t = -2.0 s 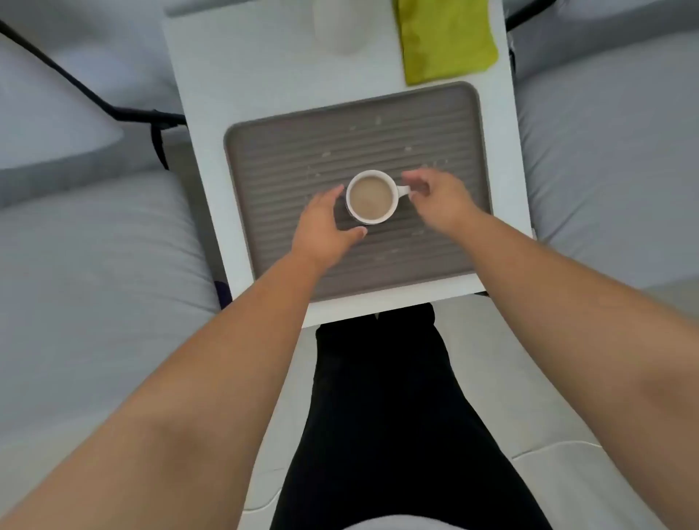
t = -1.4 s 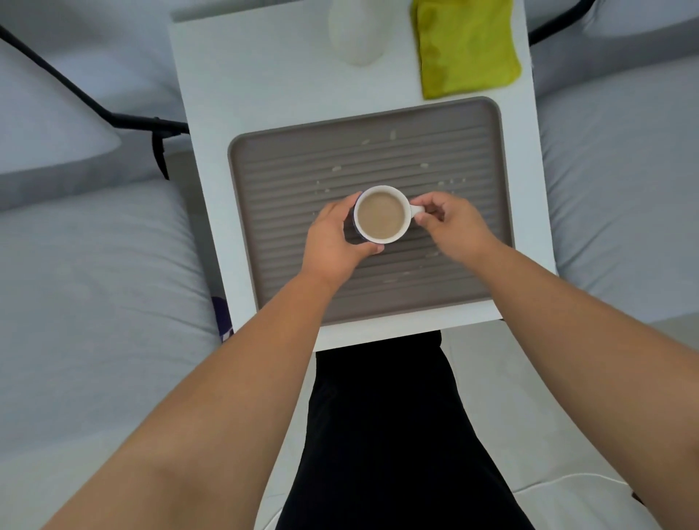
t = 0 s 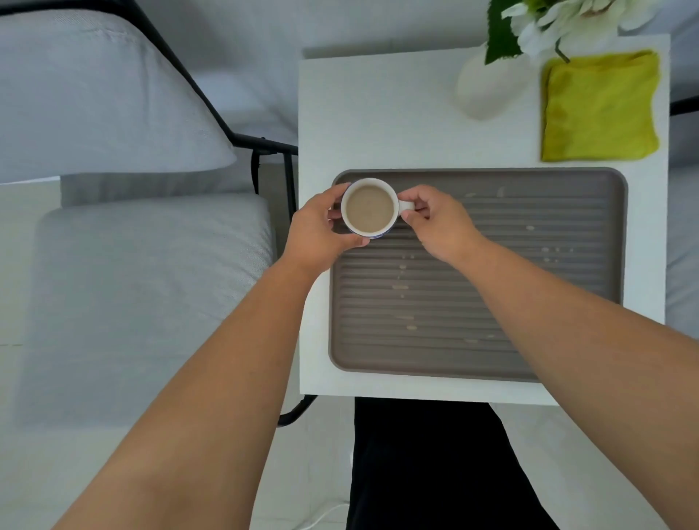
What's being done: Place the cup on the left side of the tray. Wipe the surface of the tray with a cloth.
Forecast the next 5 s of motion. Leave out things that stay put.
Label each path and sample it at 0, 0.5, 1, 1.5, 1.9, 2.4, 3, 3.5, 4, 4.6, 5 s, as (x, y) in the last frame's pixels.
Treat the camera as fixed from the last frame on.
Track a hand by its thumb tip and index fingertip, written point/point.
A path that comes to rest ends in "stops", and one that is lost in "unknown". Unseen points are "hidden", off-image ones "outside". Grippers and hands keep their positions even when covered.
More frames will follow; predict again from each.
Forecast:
yellow cloth: (600, 107) (600, 107) (600, 107) (602, 104) (621, 125) (537, 252) (521, 254) (496, 254) (456, 251) (534, 249) (472, 224)
left hand: (370, 247)/(358, 188) (419, 213)/(395, 162) (557, 177)/(546, 154) (579, 125)/(571, 93) (571, 135)/(584, 109) (489, 275)/(498, 247) (359, 317)/(343, 285) (364, 314)/(360, 282) (379, 305)/(359, 272) (382, 289)/(362, 255) (381, 288)/(368, 256)
right hand: (404, 212)/(396, 200) (482, 203)/(476, 178) (632, 162)/(628, 144) (638, 131)/(655, 116) (677, 136)/(683, 121) (578, 289)/(577, 271) (487, 248)/(521, 213) (464, 246)/(479, 218) (427, 242)/(430, 218) (541, 224)/(537, 215) (424, 223)/(426, 201)

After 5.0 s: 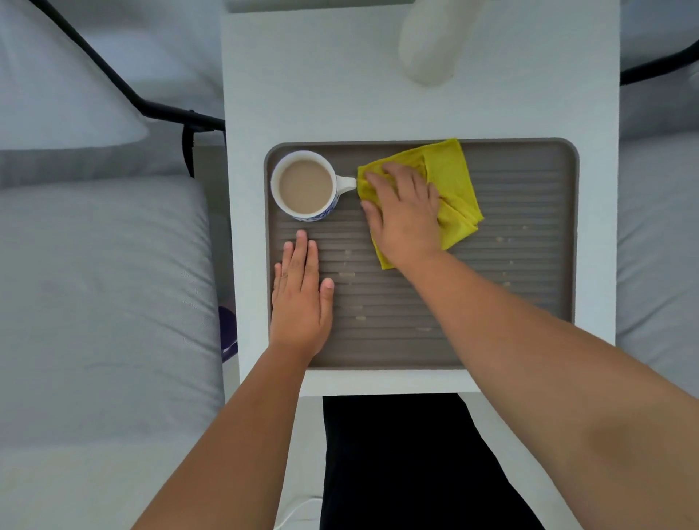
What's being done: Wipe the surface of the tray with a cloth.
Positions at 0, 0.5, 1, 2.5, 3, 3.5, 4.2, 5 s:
yellow cloth: (422, 202) (446, 205) (433, 219) (452, 244) (448, 234) (449, 259) (527, 281) (411, 264)
left hand: (323, 276)/(309, 241) (297, 282)/(292, 246) stops
right hand: (368, 203)/(372, 178) (440, 198)/(461, 175) (421, 219)/(414, 197) (429, 237)/(424, 212) (428, 240)/(415, 213) (430, 261)/(427, 229) (521, 289)/(503, 257) (397, 263)/(387, 232)

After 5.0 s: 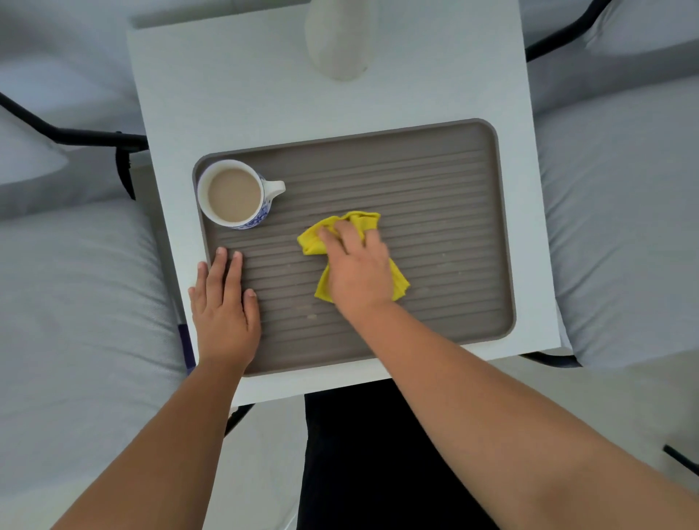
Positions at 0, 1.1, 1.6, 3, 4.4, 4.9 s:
yellow cloth: (352, 257) (353, 268) (394, 274) (360, 270) (316, 283) (461, 296)
left hand: (247, 290)/(235, 257) (246, 290)/(235, 256) (246, 289)/(236, 255) (247, 290)/(238, 255) (238, 294)/(238, 257) (232, 296)/(237, 256)
right hand: (339, 257)/(326, 228) (331, 283)/(323, 246) (385, 282)/(368, 258) (345, 271)/(332, 249) (295, 316)/(275, 291) (434, 304)/(444, 272)

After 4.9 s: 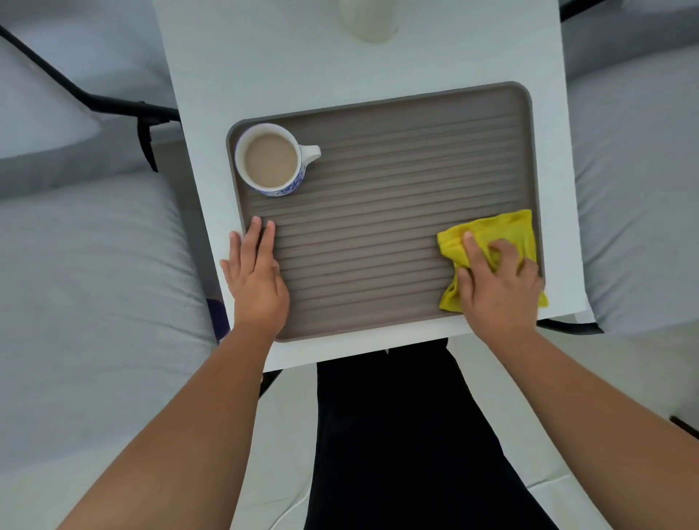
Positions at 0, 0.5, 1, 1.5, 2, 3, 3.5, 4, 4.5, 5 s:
yellow cloth: (491, 260) (378, 281) (415, 272) (503, 271) (342, 285) (346, 269) (462, 264) (363, 271) (441, 239) (342, 247)
left hand: (264, 264)/(268, 224) (264, 264)/(267, 223) (271, 261)/(268, 224) (269, 257)/(265, 222) (268, 257)/(264, 222) (269, 257)/(263, 222) (268, 258)/(262, 224) (256, 259)/(234, 226) (252, 266)/(240, 228) (254, 265)/(242, 228)
right hand: (463, 269)/(473, 238) (351, 325)/(350, 279) (412, 312)/(387, 285) (485, 290)/(472, 269) (328, 317)/(306, 301) (329, 296)/(315, 277) (446, 279)/(433, 262) (352, 298)/(336, 278) (428, 252)/(415, 231) (324, 270)/(310, 247)

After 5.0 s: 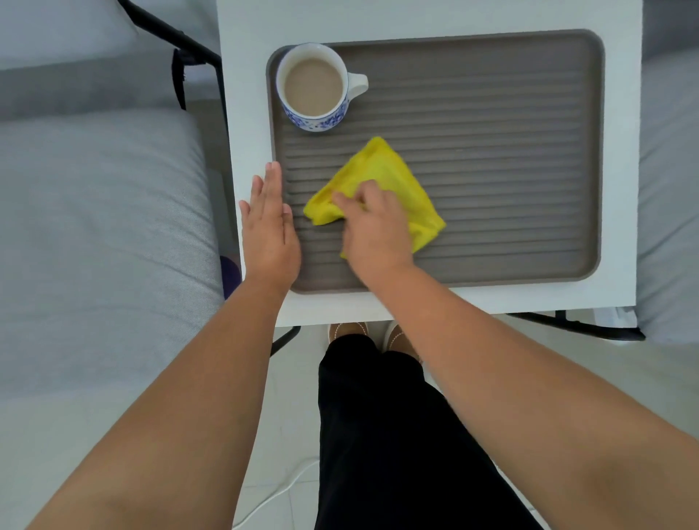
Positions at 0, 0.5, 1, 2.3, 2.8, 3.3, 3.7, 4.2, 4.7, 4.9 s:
yellow cloth: (376, 199) (482, 207) (366, 224) (498, 232) (481, 239) (380, 247) (534, 237) (383, 241) (577, 226) (547, 228)
right hand: (354, 221)/(341, 196) (464, 217)/(452, 188) (341, 264)/(328, 240) (479, 260)/(462, 238) (456, 265)/(452, 232) (369, 278)/(356, 256) (518, 249)/(513, 228) (370, 256)/(360, 235) (572, 224)/(578, 210) (530, 219)/(532, 213)

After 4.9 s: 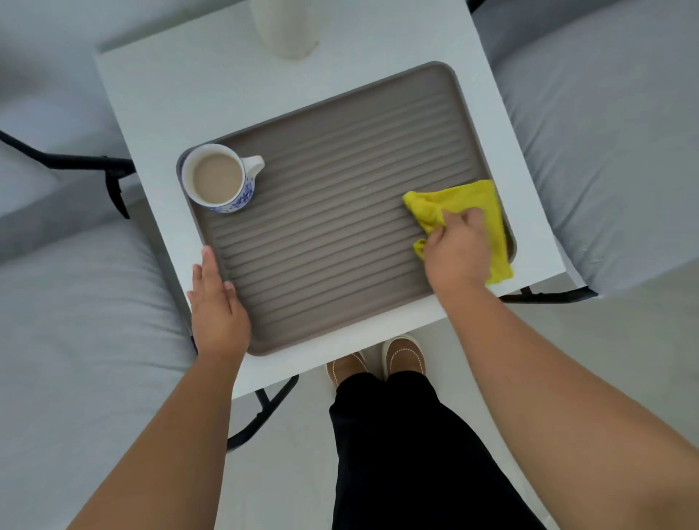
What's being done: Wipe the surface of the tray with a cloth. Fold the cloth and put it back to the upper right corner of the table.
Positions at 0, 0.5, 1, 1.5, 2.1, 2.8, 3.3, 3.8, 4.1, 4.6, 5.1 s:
yellow cloth: (462, 229) (391, 242) (429, 228) (315, 277) (329, 278) (333, 262) (395, 128) outside outside outside outside
left hand: (221, 283)/(203, 248) (222, 284)/(204, 248) (224, 283)/(203, 249) (245, 281)/(218, 263) (305, 267)/(290, 265) (293, 222)/(304, 221) (361, 160)/(375, 90) (404, 36)/outside (380, 39)/outside (373, 72)/(372, 45) (254, 246)/(258, 223)
right hand: (444, 227)/(447, 219) (384, 276)/(381, 253) (416, 245)/(414, 227) (318, 288)/(319, 252) (354, 274)/(368, 283) (351, 249)/(346, 248) (434, 109)/(431, 102) outside (454, 2)/outside (447, 19)/outside (311, 143)/(293, 138)

